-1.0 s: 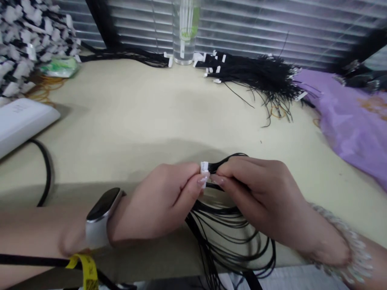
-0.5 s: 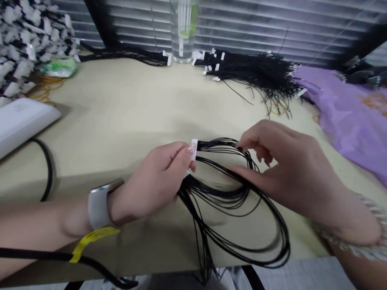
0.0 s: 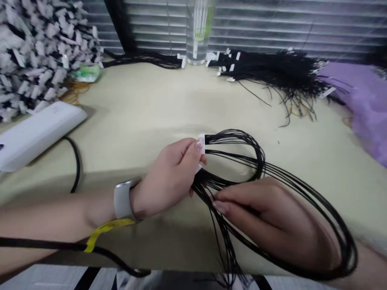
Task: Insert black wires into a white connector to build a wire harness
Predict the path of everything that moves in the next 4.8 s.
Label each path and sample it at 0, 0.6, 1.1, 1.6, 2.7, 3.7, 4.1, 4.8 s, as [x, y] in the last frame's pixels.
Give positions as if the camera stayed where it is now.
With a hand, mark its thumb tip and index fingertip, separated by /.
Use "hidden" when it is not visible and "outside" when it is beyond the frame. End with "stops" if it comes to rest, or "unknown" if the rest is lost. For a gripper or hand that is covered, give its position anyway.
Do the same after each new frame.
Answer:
black wire harness with white connector: [230, 179] [231, 181] [235, 182] [242, 198] [240, 211] [238, 218] [240, 200] [241, 184]
left hand: [203, 139]/[199, 164] [204, 141]/[200, 165] [200, 140]/[196, 164] [209, 150]/[201, 174] [218, 165]/[208, 187] [223, 170]/[209, 193] [214, 152]/[206, 174] [214, 156]/[206, 175]
right hand: [220, 205]/[243, 227] [220, 197]/[229, 216] unknown

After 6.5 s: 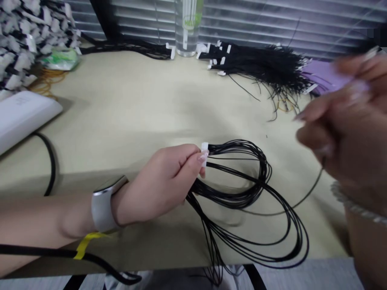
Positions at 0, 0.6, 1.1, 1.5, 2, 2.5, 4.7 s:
black wire harness with white connector: [235, 197] [232, 203] [231, 204] [230, 206] [230, 202] [228, 179] [229, 193]
left hand: [204, 155]/[195, 178] [208, 157]/[198, 180] [211, 160]/[198, 182] [210, 165]/[196, 184] [206, 155]/[197, 177] [192, 134]/[191, 158] [198, 147]/[193, 173]
right hand: [342, 98]/[326, 72] [244, 165]/[245, 170] [238, 170]/[235, 175] [231, 168]/[231, 175] [233, 165]/[234, 166] unknown

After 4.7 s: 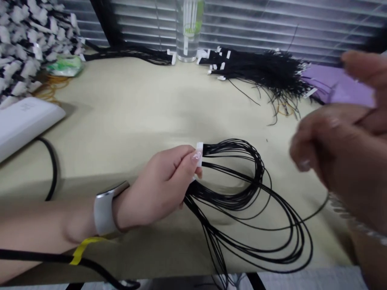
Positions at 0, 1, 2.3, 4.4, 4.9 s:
black wire harness with white connector: [230, 200] [230, 214] [231, 178] [235, 205] [235, 207]
left hand: [199, 152]/[194, 178] [207, 161]/[196, 187] [197, 147]/[192, 170] [203, 157]/[196, 182] [205, 160]/[198, 184]
right hand: [319, 121]/[345, 64] [236, 178]/[235, 180] [201, 199]/[214, 219] unknown

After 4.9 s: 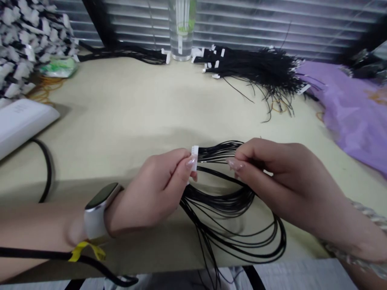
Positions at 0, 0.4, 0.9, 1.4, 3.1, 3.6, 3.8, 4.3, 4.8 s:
black wire harness with white connector: [224, 201] [223, 203] [224, 206] [217, 183] [219, 191] [222, 195] [221, 197] [220, 199] [222, 207]
left hand: [194, 157]/[189, 180] [196, 160]/[190, 182] [197, 162]/[191, 182] [183, 140]/[183, 164] [188, 144]/[185, 170] [192, 148]/[186, 174] [190, 148]/[184, 174] [189, 148]/[186, 173] [197, 157]/[192, 181]
right hand: [233, 164]/[239, 175] [225, 167]/[232, 181] [220, 168]/[223, 174] [237, 233]/[276, 244] [309, 98]/[297, 94] [293, 102]/[301, 81] unknown

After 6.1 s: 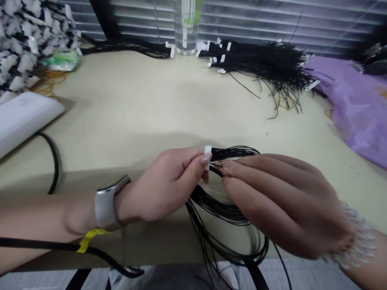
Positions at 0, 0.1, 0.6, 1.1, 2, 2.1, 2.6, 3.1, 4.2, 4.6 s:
black wire harness with white connector: [225, 208] [224, 209] [228, 207] [225, 176] [229, 168] [227, 168] [227, 182] [230, 191] [232, 202] [233, 206]
left hand: [212, 156]/[201, 181] [213, 158]/[198, 183] [210, 152]/[200, 177] [196, 136]/[193, 159] [196, 140]/[192, 163] [195, 140]/[192, 163] [194, 138]/[193, 163] [199, 147]/[196, 171] [208, 160]/[197, 181] [209, 162]/[199, 181]
right hand: [235, 193]/[227, 192] [235, 192]/[228, 194] [226, 173]/[230, 176] [208, 199]/[224, 217] [211, 194]/[212, 203] [215, 192]/[220, 202] unknown

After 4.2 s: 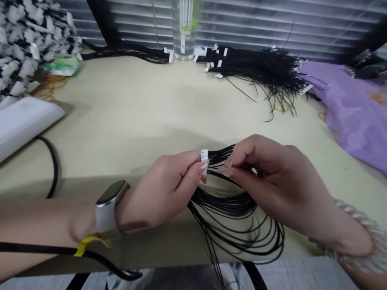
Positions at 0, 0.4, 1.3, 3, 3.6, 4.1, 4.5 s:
black wire harness with white connector: [229, 203] [230, 207] [220, 180] [225, 191] [226, 206] [227, 210] [225, 212]
left hand: [205, 163]/[195, 183] [206, 164]/[197, 183] [189, 135]/[187, 159] [195, 148]/[192, 171] [206, 160]/[198, 182] [210, 162]/[200, 184] [210, 162]/[200, 185]

